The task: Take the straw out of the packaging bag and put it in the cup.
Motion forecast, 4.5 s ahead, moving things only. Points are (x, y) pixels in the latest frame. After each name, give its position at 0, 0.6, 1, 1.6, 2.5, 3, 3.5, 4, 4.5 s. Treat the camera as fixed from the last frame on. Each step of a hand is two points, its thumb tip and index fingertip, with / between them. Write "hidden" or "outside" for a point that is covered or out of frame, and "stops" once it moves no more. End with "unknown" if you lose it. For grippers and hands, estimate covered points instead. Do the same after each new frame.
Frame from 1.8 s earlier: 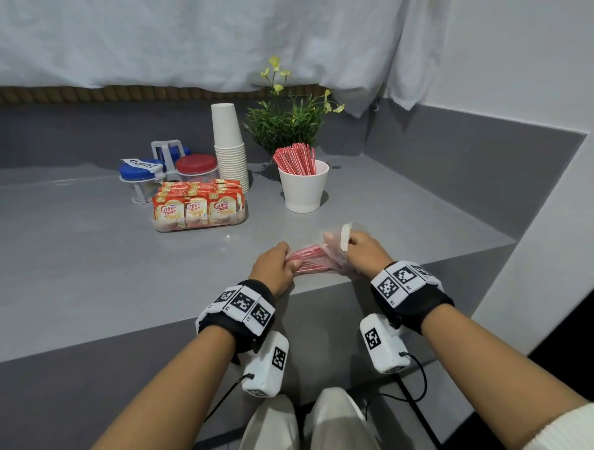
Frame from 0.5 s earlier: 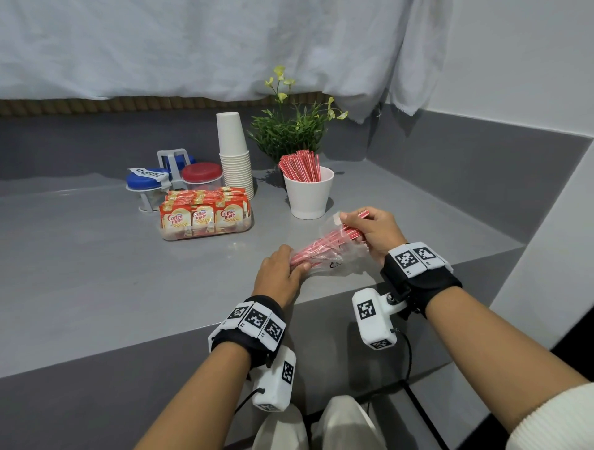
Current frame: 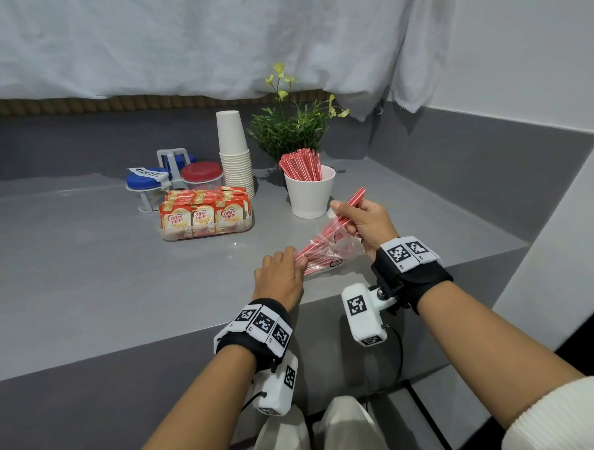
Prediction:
clear plastic packaging bag: (332, 251) (333, 258) (320, 263) (318, 265) (312, 276) stops
bunch of red striped straws: (332, 228) (343, 214) (334, 227) (338, 225) (339, 109) (308, 160) (306, 166) hidden hidden
bunch of red striped straws: (327, 262) (312, 268) stops
left hand: (302, 255)/(295, 262) (303, 259)/(297, 252) (306, 264)/(303, 252) (309, 266)/(307, 251) (295, 148)/(297, 154) (290, 164)/(286, 167) (281, 151)/(284, 152) (290, 166)/(290, 148) (289, 155)/(267, 136)
right hand: (332, 204)/(338, 211) (334, 183)/(346, 196) (312, 211)/(323, 222) (317, 227)/(330, 238) (331, 88)/(324, 126) (296, 170)/(307, 173) (303, 175)/(304, 172) (314, 172)/(303, 150) (333, 155)/(323, 149)

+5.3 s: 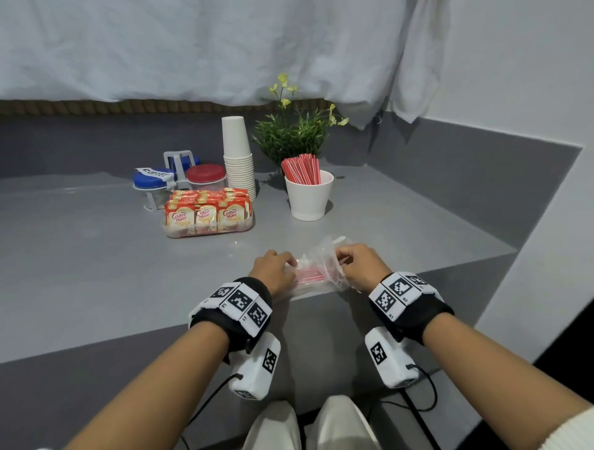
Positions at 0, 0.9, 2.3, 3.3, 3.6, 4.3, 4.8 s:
clear plastic packaging bag: (317, 270) (319, 272) (312, 262) (307, 236) (314, 236) (329, 216) (308, 196)
bunch of red striped straws: (313, 276) (316, 277) (339, 240) (321, 219) (336, 226) (350, 216) (323, 147)
left hand: (291, 271)/(294, 265) (300, 286)/(289, 271) (306, 282)/(293, 259) (312, 266)/(300, 246) (309, 262)/(299, 237) (326, 247)/(312, 230) (291, 168)/(287, 175)
right hand: (339, 267)/(326, 265) (330, 283)/(331, 278) (336, 221)/(338, 236) (304, 201)/(308, 213) (321, 215)/(326, 228) (339, 215)/(343, 220) (310, 145)/(312, 150)

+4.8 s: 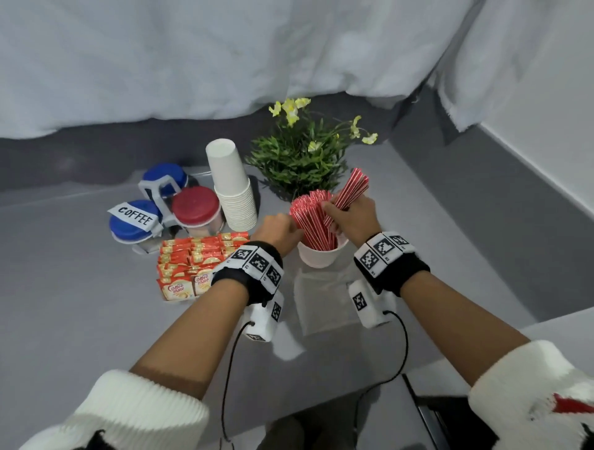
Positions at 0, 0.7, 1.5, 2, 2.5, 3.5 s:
bunch of red striped straws: (342, 200) (321, 211) hidden hidden hidden hidden
left hand: (301, 228)/(295, 236) (278, 196)/(286, 201) (294, 209)/(292, 185) (300, 217)/(299, 193) (303, 213)/(288, 191) (299, 228)/(290, 191)
right hand: (325, 200)/(327, 210) (304, 237)/(310, 234) (317, 229)/(320, 229) (317, 215)/(321, 203) (316, 226)/(320, 222) (322, 232)/(314, 195)

